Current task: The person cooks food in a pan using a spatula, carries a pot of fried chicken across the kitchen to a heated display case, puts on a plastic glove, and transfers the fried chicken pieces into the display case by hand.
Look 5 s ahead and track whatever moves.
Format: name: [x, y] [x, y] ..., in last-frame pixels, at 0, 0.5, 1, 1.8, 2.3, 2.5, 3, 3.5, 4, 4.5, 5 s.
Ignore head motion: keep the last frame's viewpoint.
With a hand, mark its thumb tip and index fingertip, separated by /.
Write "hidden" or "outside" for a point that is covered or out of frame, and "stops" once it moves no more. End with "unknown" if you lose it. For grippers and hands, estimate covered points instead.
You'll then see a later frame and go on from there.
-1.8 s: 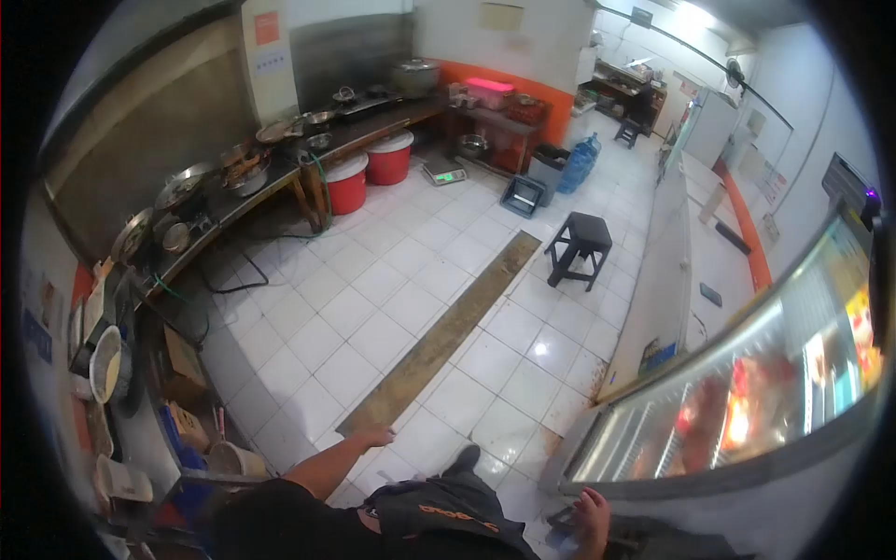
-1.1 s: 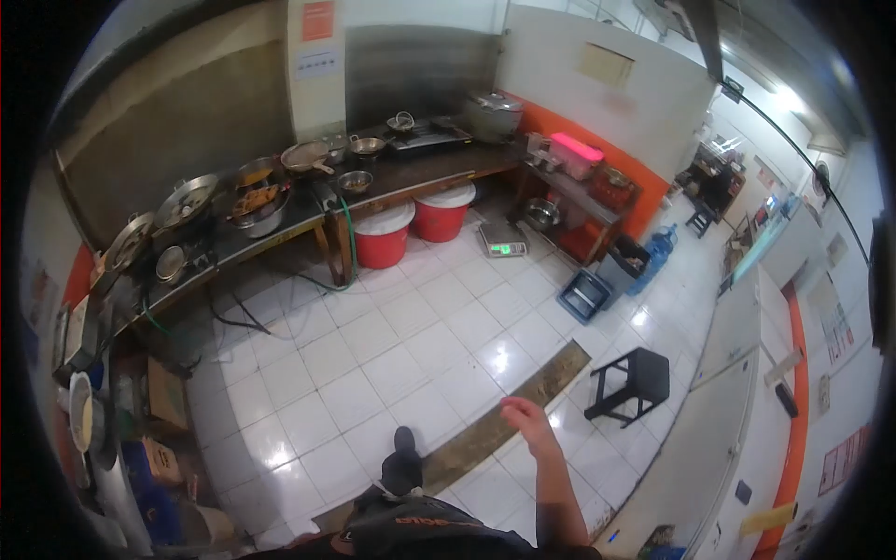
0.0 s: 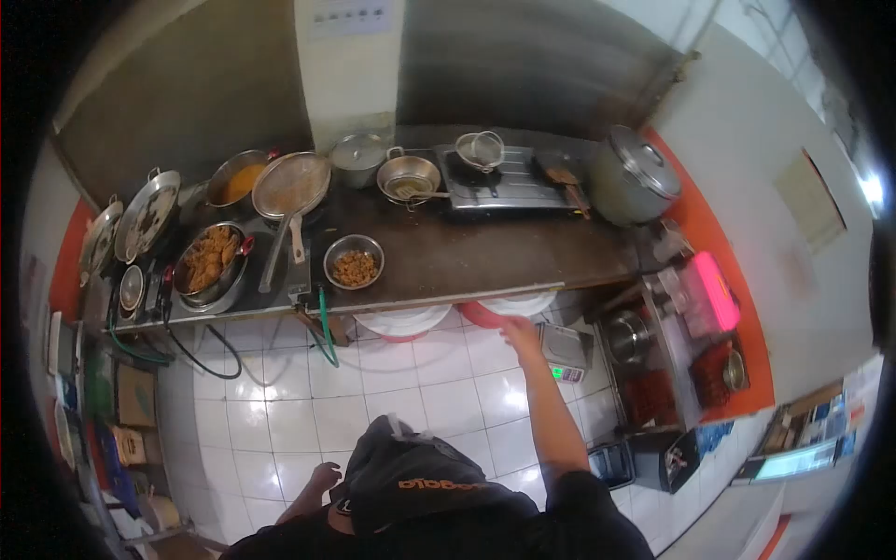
slotted spatula: [417, 193] [414, 172] [464, 94] [608, 146] [603, 153] [593, 158] [587, 146] [582, 155] [580, 152] [577, 154] [567, 160]
round brown patty: [556, 174] [556, 174] [556, 174] [556, 174] [562, 151] [561, 147] stops
round brown patty: [568, 178] [568, 178] [568, 178] [568, 178] [571, 161] [563, 157] [556, 148] hidden hidden hidden hidden
left hand: [343, 478]/[344, 470] [369, 389]/[371, 387] [386, 319]/[387, 317] [505, 317]/[502, 316] [503, 312]/[502, 309] [502, 310]/[500, 307] [487, 302]/[485, 299] [484, 303]/[484, 302] [477, 294]/[475, 292] stops
right hand: [501, 321]/[500, 320] [431, 186]/[430, 194] [490, 137]/[482, 142] [611, 161]/[613, 167] [609, 169]/[612, 171] [604, 175]/[604, 177] [600, 165]/[599, 167] [593, 174]/[594, 175] [587, 173]/[587, 175] [583, 172]/[585, 172] [572, 175]/[570, 180]

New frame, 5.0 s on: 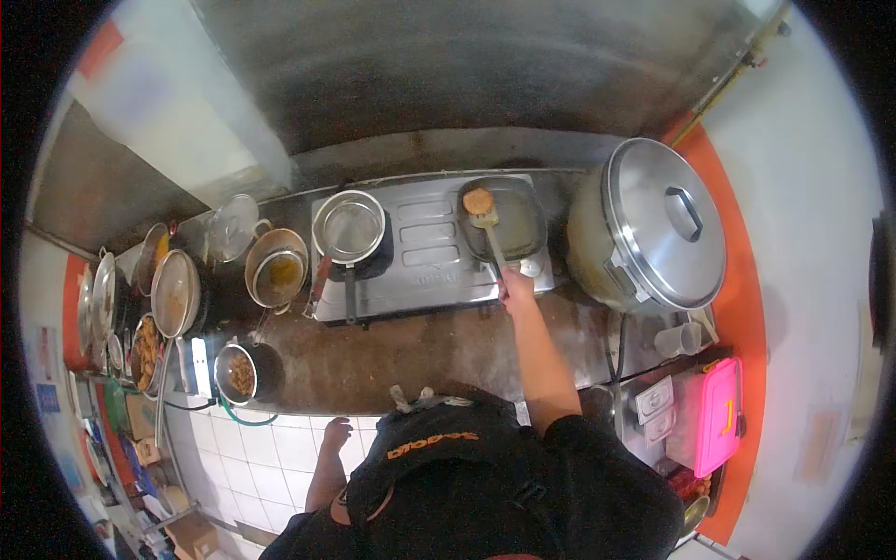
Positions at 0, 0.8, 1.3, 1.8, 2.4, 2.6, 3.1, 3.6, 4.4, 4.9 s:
red-handled steel pot of fried chicken: [147, 351] [147, 351] [147, 351] [147, 351] [147, 351] [147, 351] [147, 357] [147, 366] [189, 510] outside
left hand: [349, 426]/[350, 420] [346, 467]/[347, 460] [371, 516]/[366, 510] [357, 538]/[356, 532] [187, 482]/[187, 477] [153, 448]/[154, 442] [124, 362]/[134, 364] [120, 362]/[130, 358] [143, 486]/[155, 485] outside
right hand: [505, 263]/[501, 271] [506, 317]/[512, 310] [503, 302]/[514, 300] [449, 369]/[457, 366] [253, 448]/[261, 450] [206, 446]/[212, 448] [155, 365]/[162, 367] [161, 372]/[168, 372] [230, 550]/[228, 542] outside

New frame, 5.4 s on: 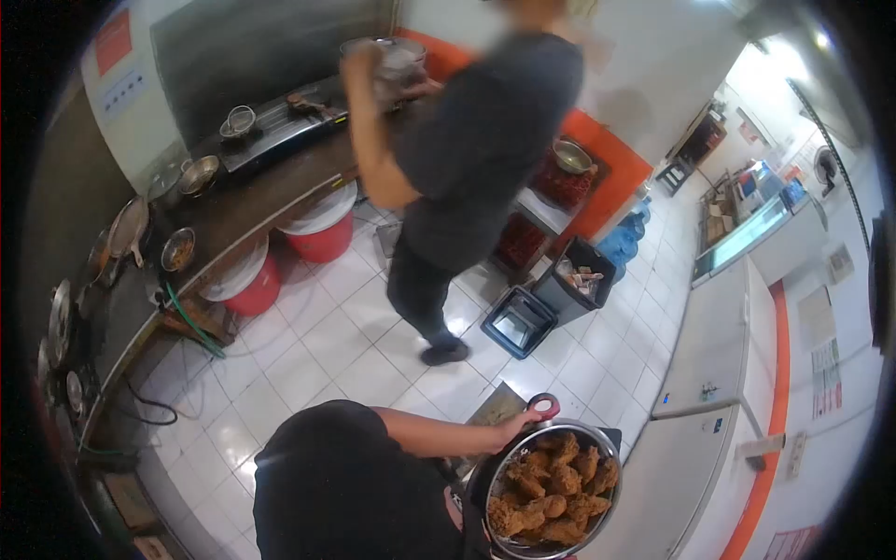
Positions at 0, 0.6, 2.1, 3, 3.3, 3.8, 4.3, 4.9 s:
red-handled steel pot of fried chicken: [553, 490] [690, 347] [721, 207] [693, 147] [675, 125] [641, 92] [612, 72] [601, 65]
left hand: [542, 414]/[549, 430] [681, 298]/[681, 310] [707, 187]/[709, 190] [681, 133]/[684, 135] [665, 114]/[666, 116] [635, 81]/[636, 82] [609, 66]/[606, 66] [601, 65]/[599, 64]
right hand: [583, 543]/[585, 534] [706, 362]/[703, 359] [741, 225]/[737, 224] [710, 158]/[706, 156] [690, 131]/[687, 130] [654, 98]/[651, 98] [623, 73]/[620, 74] [610, 63]/[607, 64]

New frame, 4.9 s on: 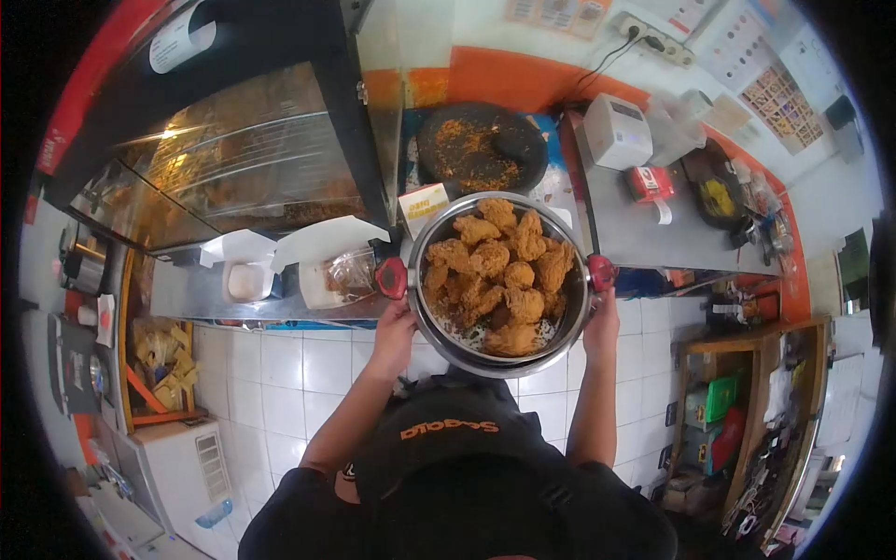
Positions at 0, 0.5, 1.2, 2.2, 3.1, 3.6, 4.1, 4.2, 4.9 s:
clear plastic glove: hidden hidden [381, 361] [354, 371] [414, 318] [396, 317] hidden hidden hidden
fried chicken piece: [448, 255] [448, 255] [448, 255] [448, 255] [448, 255] [448, 255] [448, 255] [448, 255] [435, 267]
left hand: [416, 312]/[416, 296] [416, 389]/[421, 382] [378, 367]/[380, 368] [330, 366]/[328, 355] [408, 374]/[418, 372] [404, 392]/[410, 393] [361, 380]/[362, 365] [368, 380]/[369, 365] [428, 341]/[430, 327]
right hand: [612, 290]/[597, 280] [552, 353]/[539, 342] [424, 374]/[424, 366] [374, 372]/[373, 378] [450, 301]/[403, 288] [427, 270]/[385, 254] [508, 261]/[502, 241] [480, 279]/[475, 263] [443, 265]/[445, 262]

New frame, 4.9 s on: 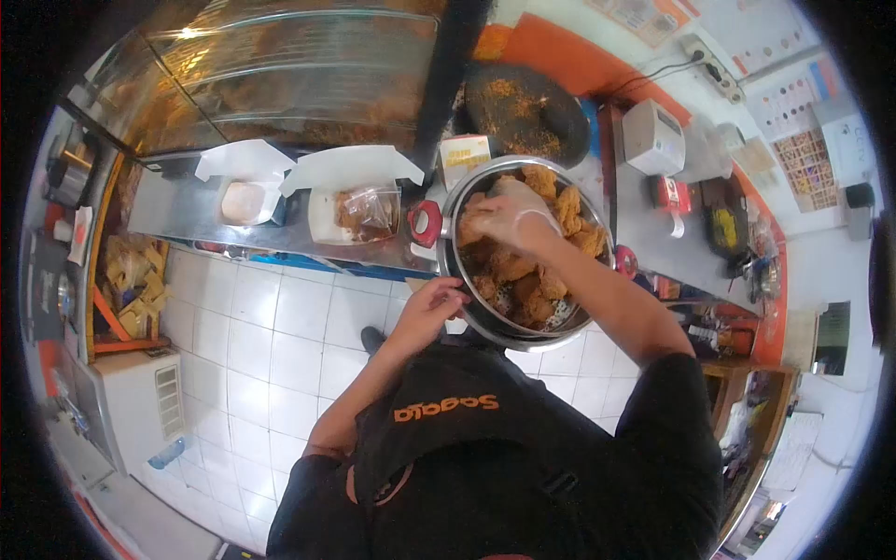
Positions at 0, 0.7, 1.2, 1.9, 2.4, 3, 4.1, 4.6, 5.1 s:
red-handled steel pot of fried chicken: [526, 252] [526, 252] [526, 252] [527, 262] [358, 309] [127, 291] [162, 234] [159, 235] [149, 232]
fried chicken piece: [477, 221] [546, 116] [528, 123] [528, 123] [528, 123] hidden hidden hidden hidden
left hand: [459, 299]/[461, 284] [449, 298]/[443, 294] [455, 290]/[448, 267] [454, 301]/[458, 264] [242, 389]/[232, 332] [97, 346]/[94, 319] [72, 200]/[71, 179] [135, 138]/[119, 108] [115, 153]/[105, 117]
right hand: [486, 220]/[487, 218] [567, 113]/[566, 121] [654, 196]/[648, 188] [600, 278]/[608, 265] [509, 293]/[517, 274] [169, 270]/[180, 239] [190, 232]/[200, 223] [203, 227]/[206, 217] [177, 231]/[190, 213]

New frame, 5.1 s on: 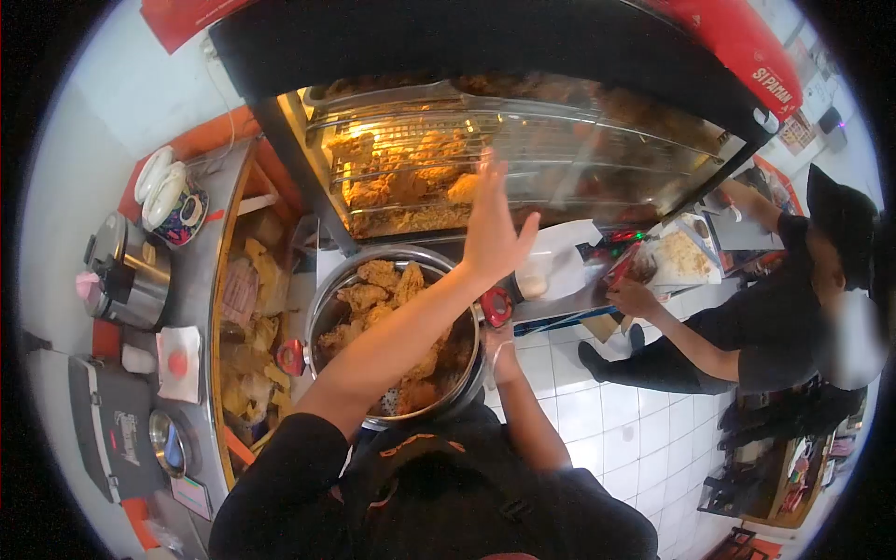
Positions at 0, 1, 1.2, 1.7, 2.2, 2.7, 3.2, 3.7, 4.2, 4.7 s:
fried chicken piece: [459, 309] [459, 309] [461, 309] [455, 303] [453, 132] [376, 123] [357, 129] [327, 141] [327, 141] hidden
fried chicken piece: [437, 360] [437, 360] [437, 360] [437, 360] [437, 360] [437, 360] [437, 360] [437, 360] [443, 331] [433, 133]
sliding glass display door: [595, 157] [612, 172] stops
left hand: [535, 217]/[505, 163] [351, 413]/[357, 406] stops
right hand: [473, 320]/[487, 298] [499, 312]/[501, 296] [451, 302]/[432, 291] [439, 298]/[421, 285] [410, 161]/[418, 124] [353, 119]/[366, 106] [356, 125]/[371, 118] [374, 329]/[361, 301] [394, 323]/[399, 311] [417, 136]/[434, 120]

